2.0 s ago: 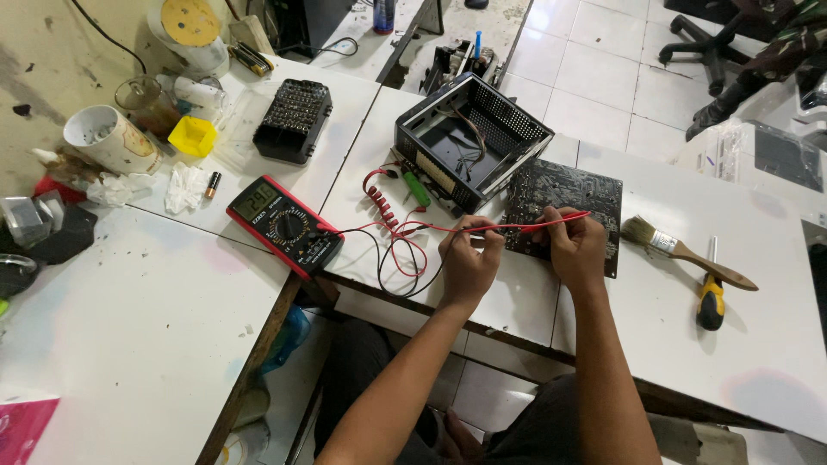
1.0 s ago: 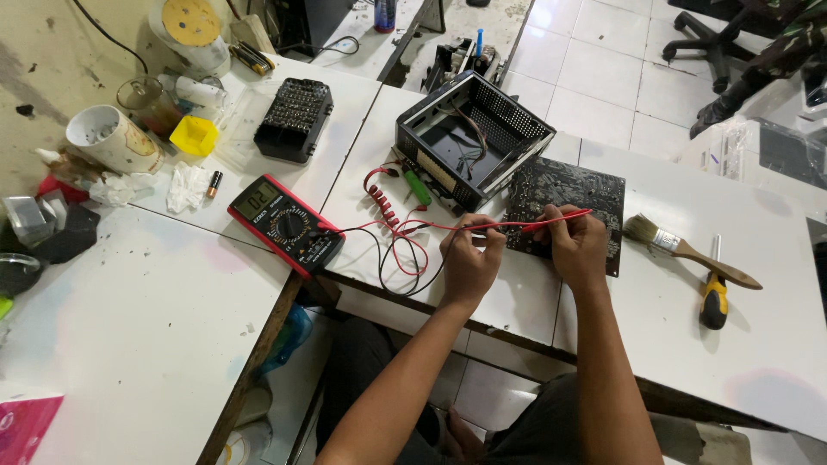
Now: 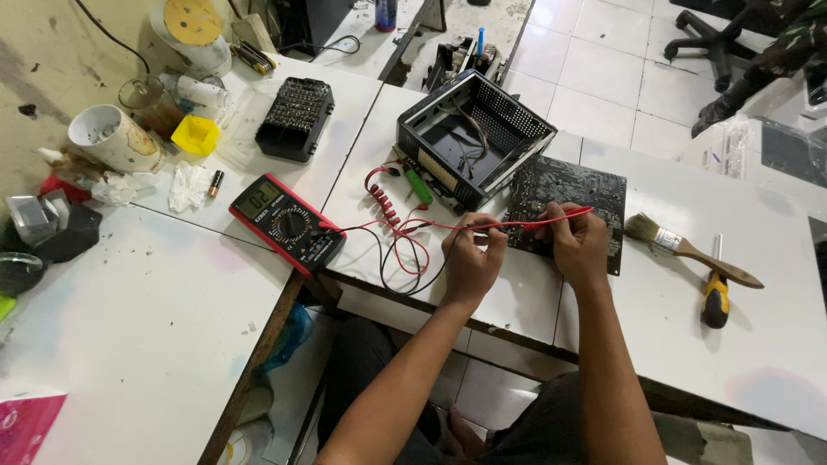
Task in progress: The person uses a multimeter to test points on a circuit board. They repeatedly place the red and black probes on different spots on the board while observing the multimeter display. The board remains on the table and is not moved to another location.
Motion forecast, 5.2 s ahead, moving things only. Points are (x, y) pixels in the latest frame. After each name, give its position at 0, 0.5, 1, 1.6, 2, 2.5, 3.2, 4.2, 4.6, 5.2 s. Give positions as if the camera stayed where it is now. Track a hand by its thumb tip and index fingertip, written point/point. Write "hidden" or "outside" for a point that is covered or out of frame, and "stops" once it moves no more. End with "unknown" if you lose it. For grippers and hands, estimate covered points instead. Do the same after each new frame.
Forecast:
red multimeter probe: (558, 218) (563, 217) (562, 218) (562, 218) (562, 218) (561, 218) (557, 218) (570, 214) (643, 218) (634, 245)
right hand: (550, 203)/(539, 221) (558, 201)/(545, 224) (557, 200)/(544, 223) (555, 202)/(544, 224) (555, 201)/(544, 225) (556, 201)/(543, 224) (548, 204)/(536, 224) (563, 199)/(547, 216) (640, 207)/(638, 200) (635, 231)/(630, 229)

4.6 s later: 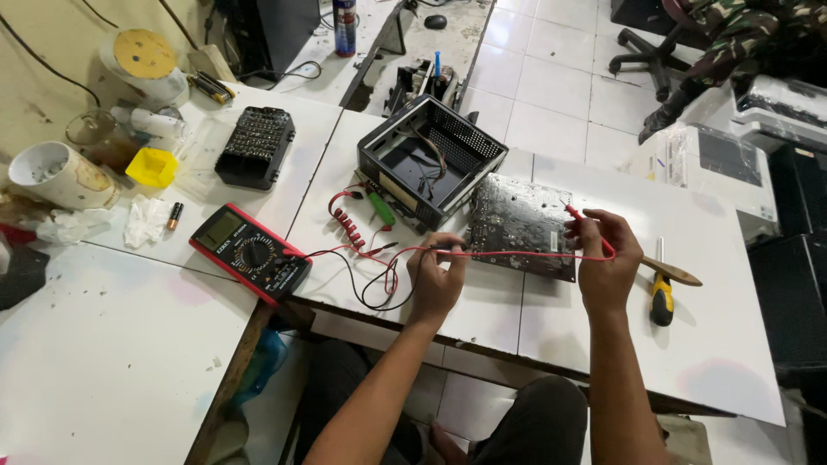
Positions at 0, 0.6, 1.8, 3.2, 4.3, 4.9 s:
red multimeter probe: (588, 229) (584, 254) (596, 255) (522, 244) stops
right hand: (584, 219)/(582, 213) (584, 241)/(579, 238) (583, 240)/(591, 236) (512, 229)/(501, 246) stops

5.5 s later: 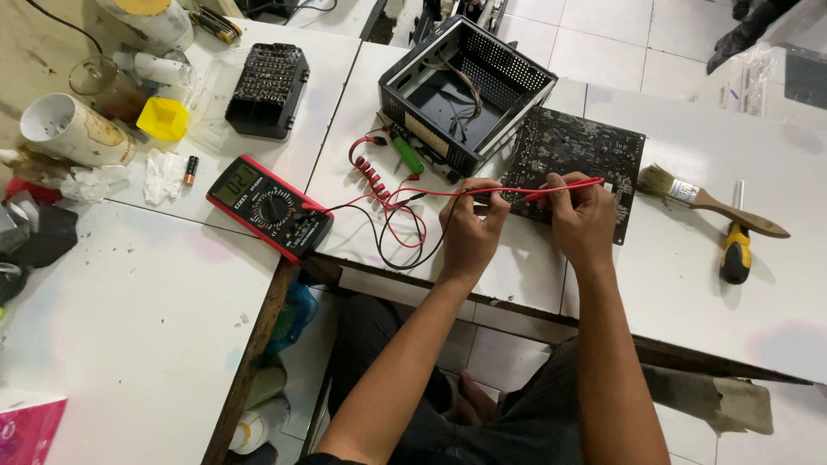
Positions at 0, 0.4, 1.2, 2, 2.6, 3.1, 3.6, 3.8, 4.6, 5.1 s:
red multimeter probe: (563, 189) (564, 188) (602, 180) (626, 258) (633, 226) (615, 251) (619, 242) (625, 242) (619, 241) (631, 246)
black multimeter probe: (481, 201) (480, 201) (474, 197) (473, 195) (495, 208) (533, 229) (532, 226) (536, 225) (534, 224) (503, 214)
black circuit board: (572, 172) (572, 172) (572, 172) (561, 192) (553, 187) stops
left hand: (495, 193)/(498, 188) (494, 192)/(498, 188) (487, 189)/(492, 187) (484, 184)/(492, 183) (519, 194)/(525, 194) (562, 229)/(567, 222) (555, 225)/(562, 220) (558, 232)/(562, 220) (552, 227)/(557, 218) (524, 212)/(528, 209)
right hand: (553, 171)/(542, 189) (552, 174)/(542, 191) (590, 167)/(570, 164) (602, 235)/(612, 256) (600, 202)/(642, 217) (604, 241)/(602, 221) (607, 227)/(593, 228) (613, 228)/(601, 232) (611, 227)/(597, 230) (626, 237)/(615, 235)

